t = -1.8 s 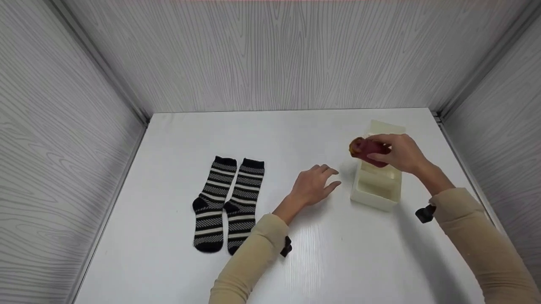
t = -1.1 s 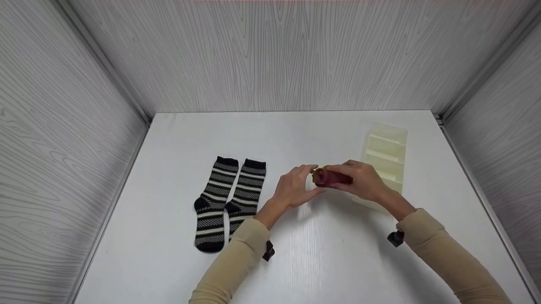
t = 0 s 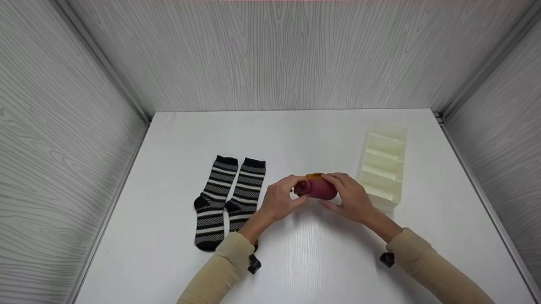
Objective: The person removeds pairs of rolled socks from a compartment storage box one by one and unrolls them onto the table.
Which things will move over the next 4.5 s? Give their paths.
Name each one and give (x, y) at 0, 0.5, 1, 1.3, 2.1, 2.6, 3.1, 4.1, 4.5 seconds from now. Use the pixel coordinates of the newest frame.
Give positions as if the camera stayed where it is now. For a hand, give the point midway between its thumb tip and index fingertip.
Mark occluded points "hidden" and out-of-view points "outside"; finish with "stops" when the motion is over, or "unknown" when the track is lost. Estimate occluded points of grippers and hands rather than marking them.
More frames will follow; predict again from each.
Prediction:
maroon sock with purple and orange stripes: (316, 187) (314, 193) (313, 201) (310, 203) (304, 217) (304, 217) (304, 220) (301, 218) (295, 226)
left hand: (303, 184) (302, 190) (303, 195) (301, 199) (295, 208) (295, 206) (293, 207) (290, 199) (285, 205)
right hand: (318, 185) (314, 191) (311, 197) (310, 200) (307, 212) (306, 209) (305, 207) (304, 203) (299, 205)

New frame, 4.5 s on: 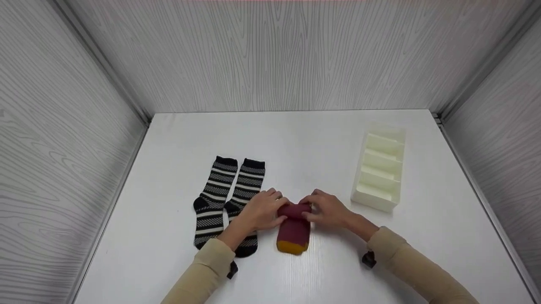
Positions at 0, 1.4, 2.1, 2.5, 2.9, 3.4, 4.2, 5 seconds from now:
maroon sock with purple and orange stripes: (294, 226) (293, 223) (292, 220) (292, 218) (291, 216) (291, 214) (291, 212) (289, 219)
left hand: (284, 206) (284, 196) (282, 185) (280, 182) (277, 185) (278, 175) (277, 170) (276, 170)
right hand: (298, 206) (293, 194) (294, 193) (293, 188) (293, 181) (292, 177) (292, 170) (290, 172)

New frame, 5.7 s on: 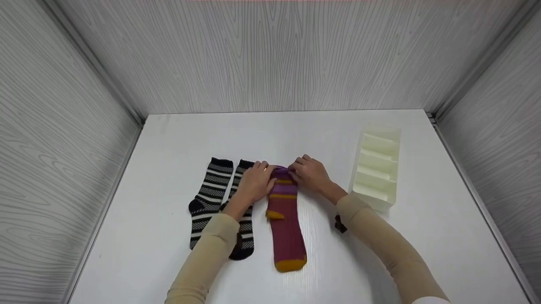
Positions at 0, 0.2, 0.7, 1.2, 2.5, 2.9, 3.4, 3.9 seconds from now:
maroon sock with purple and orange stripes: (286, 218) (286, 217) (288, 216) (287, 210) (285, 209) (285, 208) (296, 205) (310, 205)
left hand: (272, 169) (272, 178) (280, 204) (280, 209) (285, 252) (288, 250) (296, 248) (311, 249)
right hand: (287, 167) (286, 164) (285, 163) (285, 158) (285, 158) (287, 155) (296, 151) (309, 150)

